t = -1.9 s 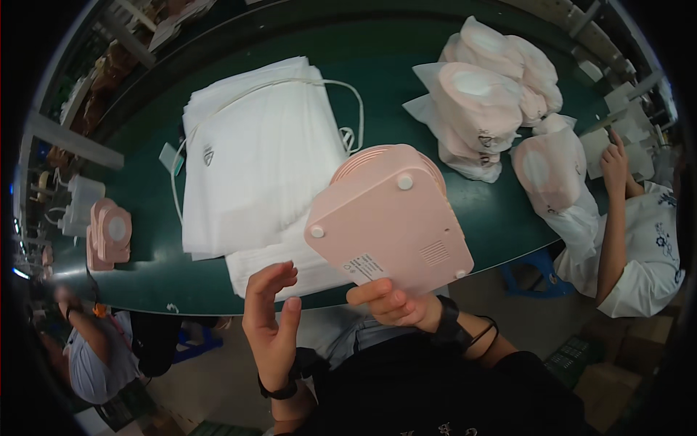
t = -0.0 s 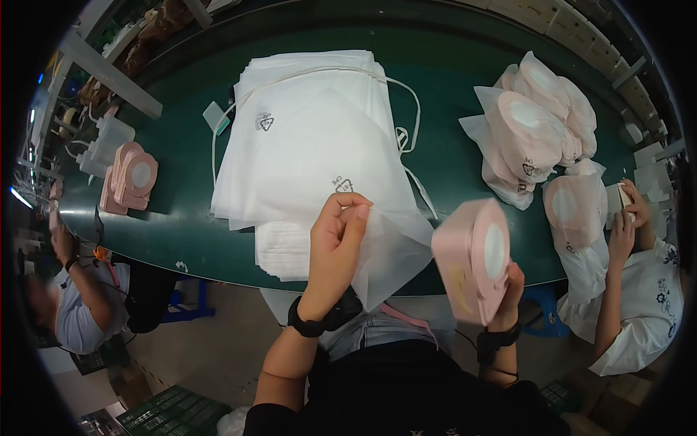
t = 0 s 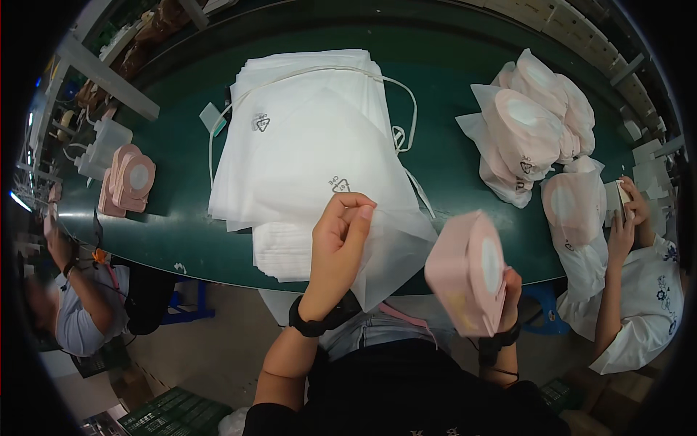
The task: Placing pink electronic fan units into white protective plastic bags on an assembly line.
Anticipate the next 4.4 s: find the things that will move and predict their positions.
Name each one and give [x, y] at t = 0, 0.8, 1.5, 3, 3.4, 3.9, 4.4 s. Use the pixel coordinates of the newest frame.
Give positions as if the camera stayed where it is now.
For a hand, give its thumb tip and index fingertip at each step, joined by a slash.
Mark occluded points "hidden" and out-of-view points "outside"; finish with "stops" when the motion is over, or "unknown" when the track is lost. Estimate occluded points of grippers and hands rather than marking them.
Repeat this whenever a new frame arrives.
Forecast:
pink turntable-shaped unit: [466, 272] [435, 232] [342, 258] [408, 287] [469, 250] [559, 216] [553, 222]
white translucent plastic bag: [359, 207] [409, 194] [341, 247] [401, 296] [470, 252] [564, 212] [551, 219]
pink turntable-shaped unit: [135, 180] [135, 180] [135, 180] [135, 180] [135, 180] [135, 173] [185, 237]
left hand: [366, 212]/[370, 210] [444, 289]/[462, 273] [266, 238]/[272, 228] [390, 332]/[405, 314] [358, 242]/[357, 204] [141, 177]/[125, 166] [190, 263]/[158, 245]
right hand: [515, 267]/[478, 237] [464, 265]/[463, 225] [390, 278]/[386, 230] [435, 292]/[426, 254] [500, 271]/[508, 227] [576, 212]/[582, 197] [467, 220]/[470, 186]

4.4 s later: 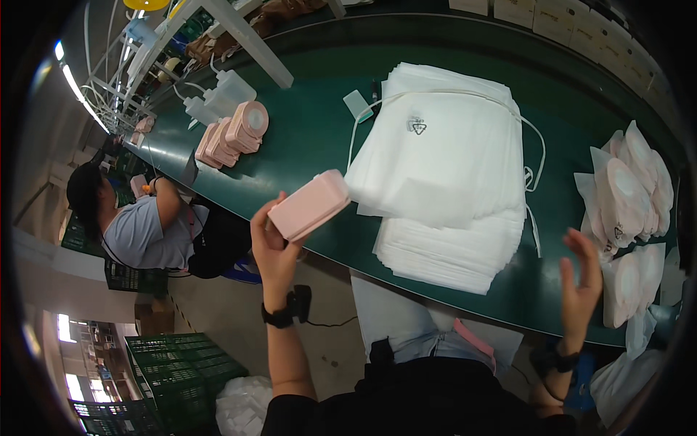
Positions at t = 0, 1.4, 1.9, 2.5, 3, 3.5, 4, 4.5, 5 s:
pink turntable-shaped unit: [309, 205] [521, 261] [532, 268] [570, 286] [556, 259] [539, 277] [543, 270] [458, 233] [429, 346]
white translucent plastic bag: [441, 150] [441, 150] [439, 156] [442, 161] [476, 203] [495, 203] [522, 219] [447, 233] [435, 334]
left hand: [306, 230]/[279, 204] [433, 280]/[423, 217] [413, 213]/[417, 191] [450, 217]/[448, 212] [455, 210]/[461, 216] [509, 266]/[508, 262] [532, 331]/[541, 327] [389, 204]/[404, 214] [438, 292]/[427, 251]
right hand: [565, 266]/[576, 237] [532, 267]/[497, 259] [549, 279]/[510, 260] [573, 313]/[553, 269] [563, 298]/[546, 257] [550, 302]/[537, 273] [537, 301]/[552, 263] [488, 277]/[497, 221] [466, 326]/[478, 321]

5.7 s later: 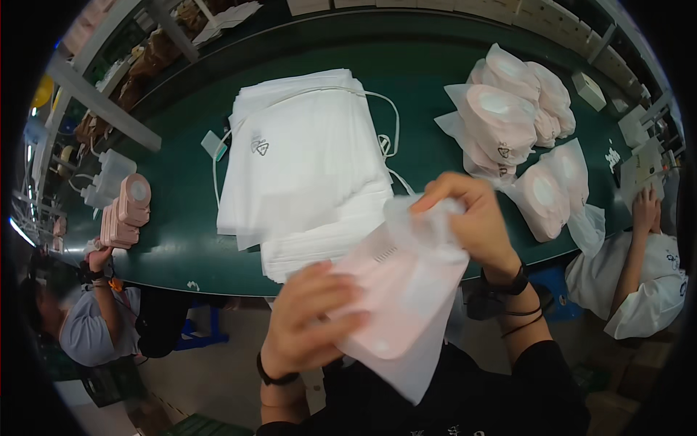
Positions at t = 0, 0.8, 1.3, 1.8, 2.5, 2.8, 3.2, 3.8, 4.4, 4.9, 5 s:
pink turntable-shaped unit: [392, 292] [579, 188] [568, 156] stops
white translucent plastic bag: [401, 294] [580, 191] [580, 160] stops
pink turntable-shaped unit: [134, 198] [134, 198] [135, 193] [153, 196] [333, 259] [351, 250] [373, 225] [428, 200] [593, 220] [516, 233] [448, 239]
white translucent plastic bag: hidden hidden hidden hidden [298, 159] [298, 159] [298, 159] [298, 159] [287, 172] [278, 167] [289, 175]
left hand: [356, 325]/[341, 284] [440, 265]/[438, 218] [168, 192]/[150, 185] [163, 214]/[148, 197] [310, 297]/[307, 261] [325, 307]/[322, 260] [351, 309]/[314, 244] [351, 290]/[347, 263] [276, 238]/[270, 227] [295, 220]/[295, 217] [319, 221]/[322, 220]
right hand: [445, 209]/[437, 196] [591, 189]/[585, 185] [557, 214]/[562, 195] [469, 235]/[460, 225] [356, 336]/[369, 242] [367, 338]/[392, 234] [413, 269]/[410, 203] [438, 214]/[391, 216] [587, 229]/[561, 207] [542, 239]/[502, 197] [493, 246]/[449, 212]

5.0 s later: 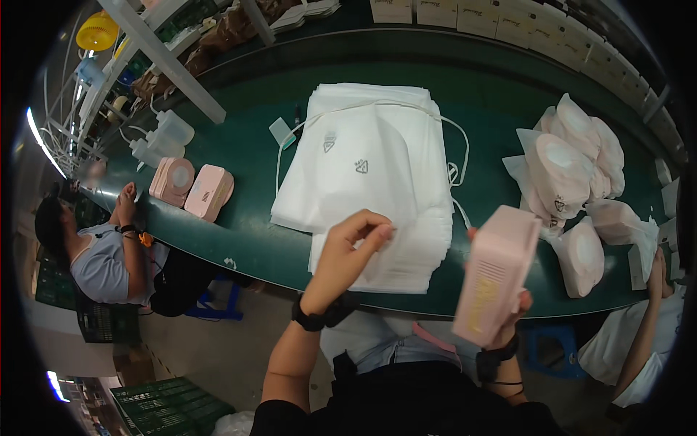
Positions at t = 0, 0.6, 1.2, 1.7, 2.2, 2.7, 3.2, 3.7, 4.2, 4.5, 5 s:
pink turntable-shaped unit: [497, 276] [494, 277] [488, 273] [506, 256] [452, 271] [389, 289] [521, 313] [497, 300] [516, 268] [553, 284] [599, 253]
white translucent plastic bag: [365, 180] [412, 232] [418, 232] [441, 224] [422, 262] [407, 278] [570, 293] [500, 305] [517, 269] [551, 283] [598, 251]
left hand: [386, 231]/[388, 230] [397, 235]/[400, 239] [463, 293]/[469, 286] [470, 321]/[475, 311] [467, 313]/[466, 309] [309, 268]/[330, 264] [429, 275]/[431, 253] [427, 353]/[440, 323] [450, 274]/[450, 239] [342, 216]/[343, 194] [231, 199]/[204, 173]
right hand: [532, 291]/[500, 250] [539, 296]/[501, 272] [474, 312]/[491, 265] [510, 290]/[513, 244] [466, 278]/[493, 209] [440, 287]/[436, 279] [506, 323]/[521, 297] [489, 269]/[485, 263] [499, 307]/[498, 278] [579, 286]/[577, 272] [626, 262]/[634, 253]

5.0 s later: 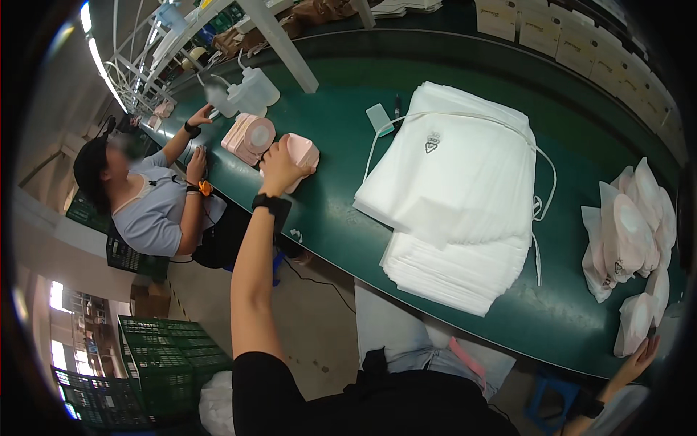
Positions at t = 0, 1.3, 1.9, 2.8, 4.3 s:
pink turntable-shaped unit: [294, 159] [428, 284] [463, 283] [449, 287] [493, 296]
left hand: [309, 171]/[285, 139] [390, 261]/[454, 237] [391, 273]/[438, 244] [375, 268]/[421, 241] [470, 325]/[426, 252]
right hand: [649, 339]/[657, 333] [489, 338]/[487, 315] [464, 339]/[483, 329] [469, 347]/[517, 314] [523, 336]/[531, 287]

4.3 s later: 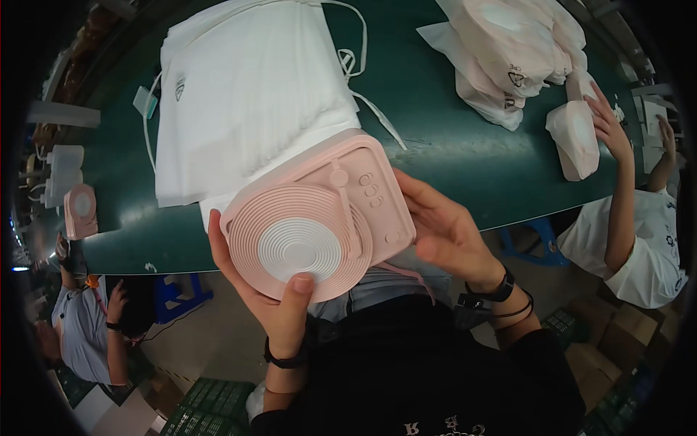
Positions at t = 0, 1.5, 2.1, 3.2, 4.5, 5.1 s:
pink turntable-shaped unit: [316, 218] [437, 140] [581, 152] [461, 118] [429, 183] [397, 189]
white translucent plastic bag: [251, 104] [251, 104] [251, 94] [279, 142] [282, 131] [355, 160]
left hand: [307, 276]/[218, 213] [307, 242]/[269, 188] [226, 164]/[221, 154] [296, 160]/[295, 147] [383, 189]/[379, 174] [483, 288]/[494, 272]
right hand: [407, 243]/[386, 164] [509, 186]/[465, 143] [540, 174]/[534, 156] [493, 173]/[462, 129] [451, 224]/[455, 173] [400, 227]/[397, 195]

